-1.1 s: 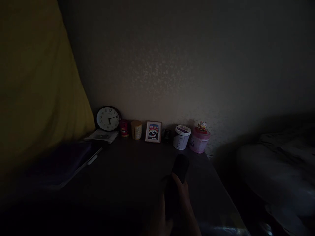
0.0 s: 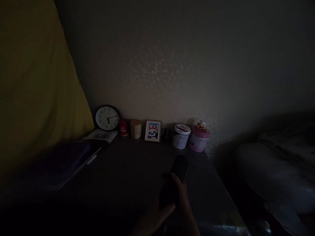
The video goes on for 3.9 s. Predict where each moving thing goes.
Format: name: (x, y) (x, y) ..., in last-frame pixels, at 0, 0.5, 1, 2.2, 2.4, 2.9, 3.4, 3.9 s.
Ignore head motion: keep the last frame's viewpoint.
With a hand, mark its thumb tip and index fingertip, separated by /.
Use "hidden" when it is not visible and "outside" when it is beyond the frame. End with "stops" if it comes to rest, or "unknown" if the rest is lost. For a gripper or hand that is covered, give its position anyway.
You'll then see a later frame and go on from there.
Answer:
black folding umbrella: (173, 186) (171, 184) (169, 188) (167, 189) (167, 190) (168, 189) (166, 191) (168, 192)
left hand: (170, 204)/(167, 195) (170, 201)/(163, 178) (163, 202)/(163, 181) (164, 200)/(170, 184) (163, 202)/(166, 183) (159, 207)/(158, 185) (155, 208)/(159, 185) (154, 205)/(159, 187)
right hand: (173, 179)/(173, 174) (170, 175)/(172, 172) (170, 181)/(167, 175) (170, 177)/(168, 179) (167, 178)/(164, 180) (176, 175)/(173, 174) (169, 179)/(161, 173) (173, 182)/(167, 181)

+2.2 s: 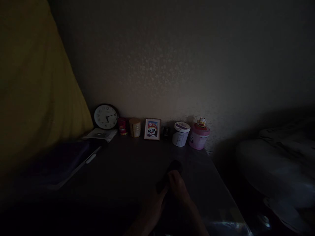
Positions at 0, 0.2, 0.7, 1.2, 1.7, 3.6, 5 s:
black folding umbrella: (167, 187) (167, 187) (168, 186) (166, 188) (168, 190) (183, 181) (179, 184)
left hand: (164, 197)/(170, 181) (163, 199)/(165, 180) (159, 205)/(158, 183) (154, 205)/(158, 183) (154, 202)/(159, 184) (163, 192)/(160, 177) (173, 198)/(173, 197)
right hand: (170, 175)/(168, 177) (167, 176)/(163, 178) (176, 172)/(173, 172) (169, 176)/(161, 171) (173, 180)/(167, 178) (200, 185)/(197, 183) unknown

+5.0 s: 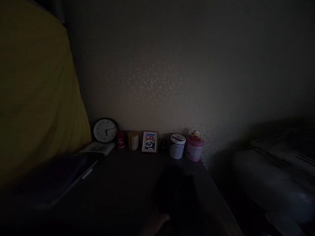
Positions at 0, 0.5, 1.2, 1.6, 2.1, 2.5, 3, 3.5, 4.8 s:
left hand: (170, 213)/(170, 213) (165, 217)/(159, 203) (168, 220)/(165, 212) (167, 221)/(163, 210) stops

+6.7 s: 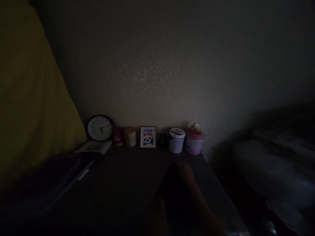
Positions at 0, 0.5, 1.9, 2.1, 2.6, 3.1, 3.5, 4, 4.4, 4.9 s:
left hand: (168, 216)/(162, 206) (169, 217)/(161, 200) (168, 214)/(161, 203) (166, 216)/(161, 203) (164, 213)/(167, 199) (159, 214)/(163, 197) (159, 215)/(163, 197) (161, 222)/(163, 197) (164, 221)/(163, 197) (162, 219)/(159, 197)
right hand: (180, 166)/(177, 164) (197, 193)/(193, 191) (162, 185)/(161, 181) (160, 185)/(159, 185) (161, 191)/(157, 193) (165, 176)/(161, 178) (167, 167)/(164, 167) (195, 185)/(192, 185) (193, 192)/(189, 190) (189, 184)/(186, 187)

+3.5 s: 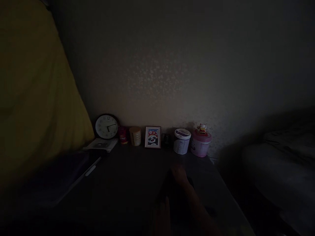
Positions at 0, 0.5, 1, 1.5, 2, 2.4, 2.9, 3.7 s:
left hand: (164, 217)/(167, 200) (165, 225)/(167, 200) (168, 225)/(167, 199) (166, 222)/(164, 199) (166, 224)/(165, 199) (172, 222)/(168, 206) (170, 222)/(167, 205) (160, 219)/(169, 199)
right hand: (172, 168)/(169, 168) (201, 190)/(198, 189) (199, 196)/(195, 194) (195, 188)/(191, 191) unknown

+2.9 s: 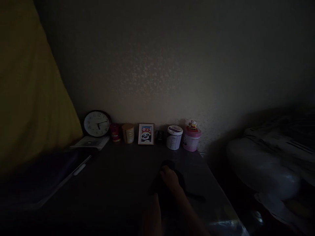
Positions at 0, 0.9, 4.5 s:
left hand: (164, 211)/(161, 195) (154, 209)/(163, 190) (162, 213)/(157, 200)
right hand: (162, 172)/(162, 169) (168, 168)/(164, 164) (161, 177)/(159, 176)

